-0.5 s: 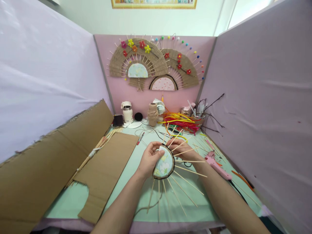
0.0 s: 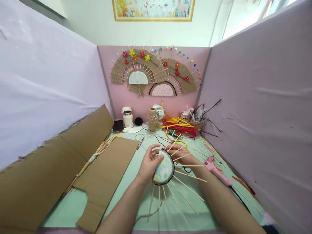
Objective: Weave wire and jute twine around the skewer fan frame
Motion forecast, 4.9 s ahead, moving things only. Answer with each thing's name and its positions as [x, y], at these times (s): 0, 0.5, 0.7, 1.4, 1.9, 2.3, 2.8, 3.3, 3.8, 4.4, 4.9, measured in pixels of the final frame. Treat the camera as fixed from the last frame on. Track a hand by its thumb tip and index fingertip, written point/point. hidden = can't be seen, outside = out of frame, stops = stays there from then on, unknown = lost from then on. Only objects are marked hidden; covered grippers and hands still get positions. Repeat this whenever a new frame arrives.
semicircular skewer fan frame: [164, 168] [163, 167] [163, 167] [156, 167] [160, 146] [161, 141] [147, 144] [141, 142] [149, 146] [148, 146] [141, 144]
thin black wire: [185, 167] [185, 167] [185, 167] [166, 141] [173, 158] [189, 163] [187, 162] [179, 158] stops
left hand: [164, 155]/[160, 146] [164, 155]/[160, 146] [163, 154]/[160, 146] [162, 155]/[164, 154] [157, 151]/[155, 147] [176, 163]/[173, 159] [155, 142]/[158, 141] [148, 142]/[151, 144] [156, 147]/[158, 150] [153, 147]/[155, 149] [145, 142]/[148, 143]
right hand: [168, 152]/[165, 150] [168, 152]/[165, 150] [168, 152]/[166, 150] [165, 155]/[164, 154] [170, 142]/[171, 147] [172, 140]/[172, 147] [161, 150]/[162, 150] [172, 143]/[171, 143] [174, 142]/[173, 143] stops

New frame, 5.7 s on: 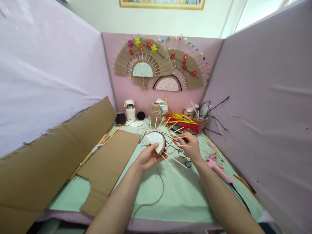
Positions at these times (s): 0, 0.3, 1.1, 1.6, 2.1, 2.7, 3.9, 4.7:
semicircular skewer fan frame: [156, 142] [159, 144] [150, 139] [153, 141] [162, 147] [160, 144] [156, 141] [161, 145]
left hand: [159, 144]/[164, 145] [163, 147]/[167, 150] [154, 141]/[157, 141] [156, 143]/[160, 143] [164, 150]/[167, 148] [162, 150]/[166, 148] [158, 147]/[160, 144] [162, 154]/[166, 148]
right hand: [177, 137]/[178, 140] [177, 137]/[177, 140] [183, 133]/[185, 133] [177, 139]/[177, 141] [177, 137]/[176, 139] [176, 137]/[176, 140] [178, 138]/[178, 135] [172, 141]/[171, 142]

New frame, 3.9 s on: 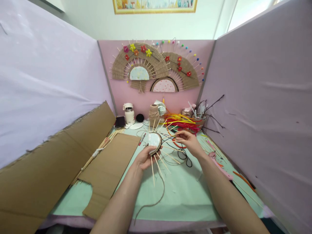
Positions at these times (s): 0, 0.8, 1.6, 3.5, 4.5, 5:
semicircular skewer fan frame: [155, 142] [160, 146] [161, 147] [170, 155] [161, 150] [164, 152]
thin black wire: [182, 152] [182, 154] [182, 155] hidden [183, 150] [184, 145]
left hand: [157, 148]/[159, 145] [161, 154]/[165, 148] [164, 152]/[166, 147] [170, 161]/[176, 155] [164, 156]/[165, 148] [166, 161]/[170, 144]
right hand: [176, 138]/[176, 135] [171, 141]/[170, 142] [173, 138]/[173, 140] unknown

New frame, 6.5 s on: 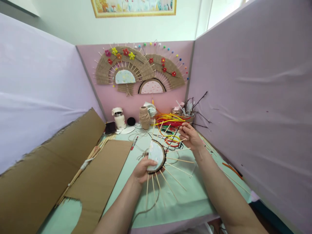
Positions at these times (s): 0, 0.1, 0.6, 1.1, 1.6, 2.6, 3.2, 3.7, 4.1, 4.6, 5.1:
semicircular skewer fan frame: [156, 156] [157, 156] [165, 165] [160, 161] [157, 157] [160, 158] [162, 154] [159, 165] [152, 165] [148, 167] [152, 174]
thin black wire: [174, 142] [174, 143] [161, 141] [158, 139] [168, 151] [155, 138] [154, 138] [155, 141] [164, 157] stops
left hand: [158, 164]/[162, 153] [158, 166]/[164, 155] [165, 176]/[173, 160] [158, 157]/[167, 154] [155, 152]/[163, 150] [159, 152]/[168, 155] [148, 145]/[145, 142] [157, 152]/[156, 147] [154, 152]/[154, 152] [150, 151]/[151, 155] [156, 159]/[154, 158]
right hand: [182, 128]/[183, 125] [181, 128]/[181, 125] [162, 140]/[164, 138] [161, 145]/[163, 143] [165, 139]/[160, 139] [158, 144]/[154, 146] [161, 141]/[160, 141] [156, 147]/[159, 149] [158, 146]/[158, 149] [161, 149]/[161, 149] [160, 148]/[161, 150]

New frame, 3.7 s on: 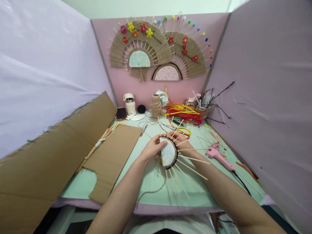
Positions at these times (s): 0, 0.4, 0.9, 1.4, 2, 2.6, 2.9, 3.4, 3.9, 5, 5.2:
semicircular skewer fan frame: [168, 153] [162, 152] [158, 153] [161, 161] [161, 160] [160, 159] [164, 161] [170, 166] [169, 170] [164, 152] [164, 153]
thin black wire: [166, 130] [174, 146] [173, 146] [174, 146] [174, 145] [176, 139] [175, 141] [171, 139] [180, 140] [175, 143] [176, 142]
left hand: [168, 141]/[167, 136] [165, 140]/[164, 140] [161, 139]/[161, 143] [167, 147]/[164, 146] [168, 147]/[167, 146] [168, 146]/[165, 143] [172, 148]/[170, 145] [177, 154]/[177, 149] [179, 158]/[177, 154] [164, 138]/[158, 135] [166, 138]/[159, 135]
right hand: [167, 136]/[169, 138] [169, 135]/[169, 138] [173, 138]/[172, 138] [171, 137]/[172, 139] [170, 138]/[172, 138] [188, 123]/[188, 121] [177, 129]/[177, 126] [170, 135]/[169, 130] [186, 124]/[185, 121] [180, 133]/[178, 133] [177, 132]/[174, 129]

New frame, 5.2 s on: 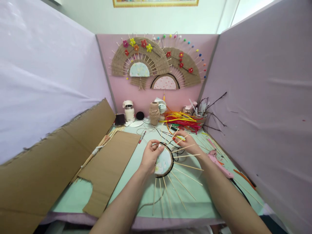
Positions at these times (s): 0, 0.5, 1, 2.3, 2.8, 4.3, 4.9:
semicircular skewer fan frame: [164, 161] [165, 162] [166, 161] [167, 163] [168, 166] [164, 158] [163, 158]
thin black wire: [175, 150] [176, 151] [176, 153] [179, 154] [179, 154] hidden [176, 153]
left hand: [165, 146]/[158, 143] [167, 148]/[161, 143] [166, 147]/[160, 142] [167, 149]/[163, 145] [168, 151]/[167, 146] [161, 144]/[160, 141] [159, 143]/[154, 142]
right hand: [176, 139]/[173, 137] [170, 140]/[166, 139] [167, 144]/[165, 144] [171, 146]/[171, 148] [170, 150]/[172, 151] unknown

